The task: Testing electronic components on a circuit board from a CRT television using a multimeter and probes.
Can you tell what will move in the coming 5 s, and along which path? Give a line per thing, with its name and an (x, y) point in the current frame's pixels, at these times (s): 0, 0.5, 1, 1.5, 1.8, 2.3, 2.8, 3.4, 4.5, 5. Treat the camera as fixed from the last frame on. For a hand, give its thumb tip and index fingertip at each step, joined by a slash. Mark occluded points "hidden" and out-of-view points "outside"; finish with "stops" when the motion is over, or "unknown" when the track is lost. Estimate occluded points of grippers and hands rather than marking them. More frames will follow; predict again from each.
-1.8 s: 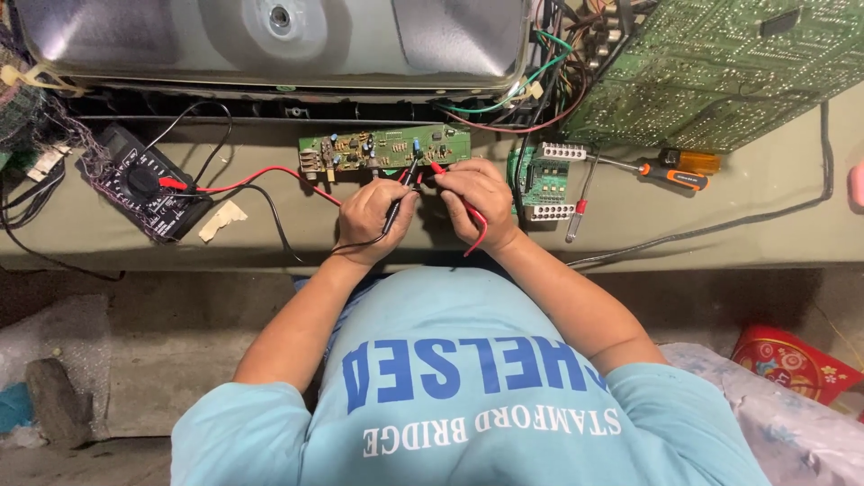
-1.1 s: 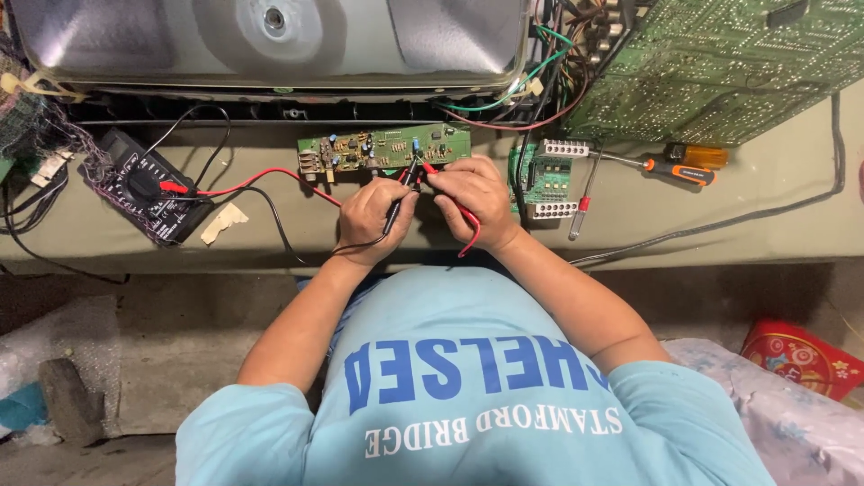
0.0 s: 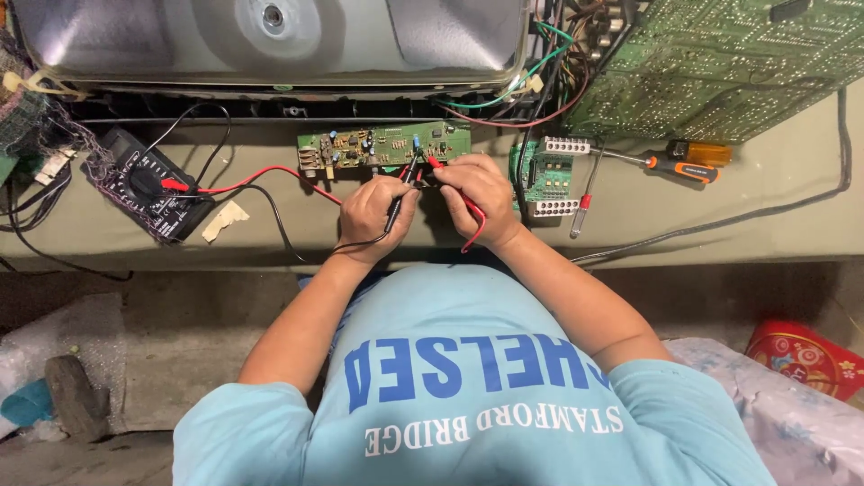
red multimeter probe: (456, 189) (461, 187) (461, 188) (462, 189) (461, 188) (463, 189) (463, 189) (463, 194) (455, 163) (453, 161)

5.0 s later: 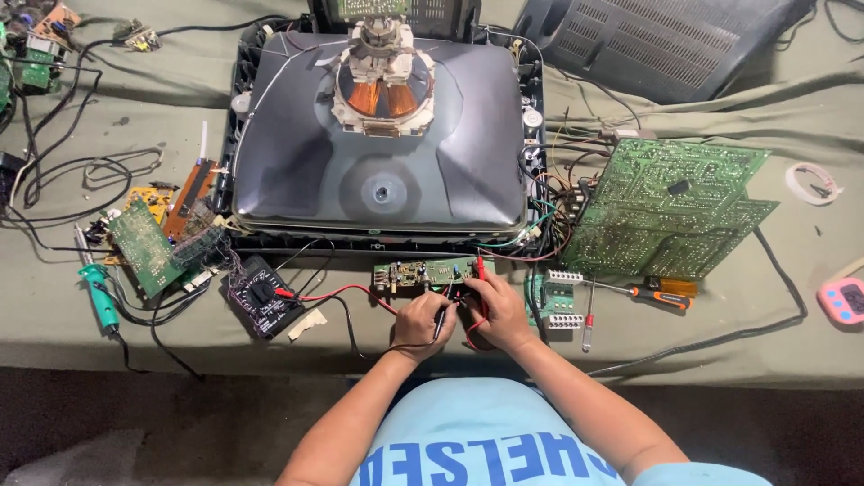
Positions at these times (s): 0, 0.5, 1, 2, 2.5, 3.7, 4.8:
black multimeter probe: (441, 315) (439, 319) (442, 319) (442, 316) (440, 316) (365, 307) (364, 305)
red multimeter probe: (482, 282) (483, 283) (485, 283) (487, 282) (493, 281) (502, 283) (503, 266)
left hand: (453, 307)/(448, 308) (452, 304)/(449, 306) (454, 305)/(451, 306) (455, 303)/(453, 303) (455, 304)/(453, 304) (356, 291)/(369, 274) (364, 285)/(378, 281)
right hand: (467, 301)/(465, 282) (469, 303)/(465, 283) (468, 301)/(465, 283) (470, 298)/(468, 282) (481, 294)/(475, 281) (489, 287)/(485, 281) (485, 273)/(487, 263)

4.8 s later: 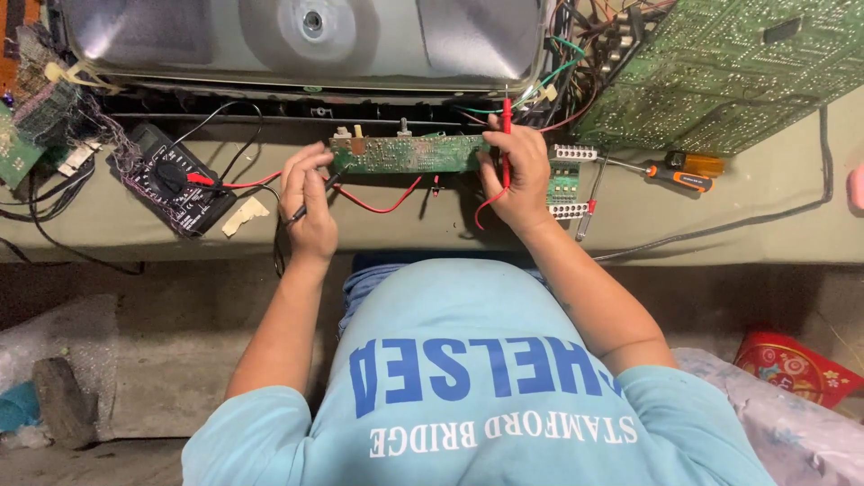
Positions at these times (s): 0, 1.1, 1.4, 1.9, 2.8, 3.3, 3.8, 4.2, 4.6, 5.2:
black multimeter probe: (315, 197) (368, 206) (391, 204) stops
red multimeter probe: (506, 140) (466, 172) (471, 153) (476, 144) (483, 181) stops
left hand: (310, 170)/(331, 161) (383, 184)/(384, 181) (409, 189)/(408, 186) (413, 183)/(412, 178) (410, 184)/(415, 184) stops
right hand: (480, 149)/(485, 136) (450, 194)/(444, 172) (457, 173)/(449, 150) (464, 169)/(456, 138) (464, 172)/(477, 175) (464, 174)/(469, 176) (466, 174)/(462, 172) stops

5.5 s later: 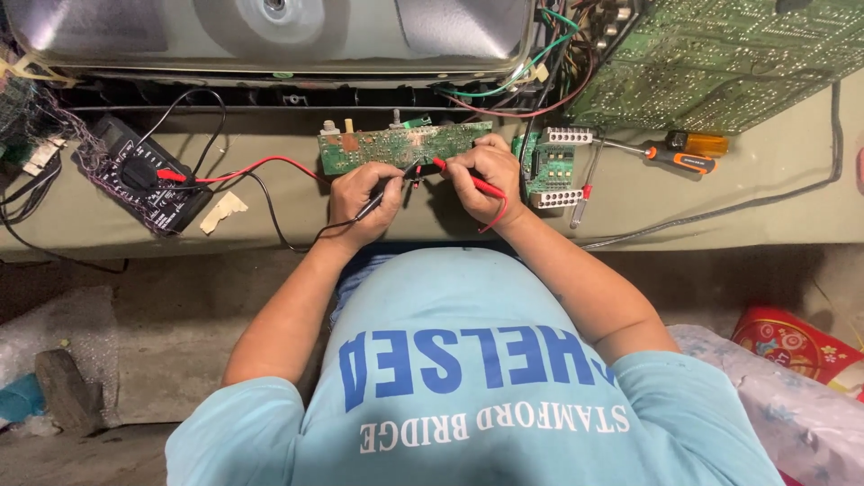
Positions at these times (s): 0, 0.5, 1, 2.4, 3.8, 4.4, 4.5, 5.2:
right hand: (451, 166)/(449, 167) (448, 166)/(452, 169) (457, 160)/(460, 170) (445, 169)/(458, 176) (450, 159)/(464, 174) (449, 160)/(463, 172) (453, 156)/(464, 170) (457, 154)/(469, 168)

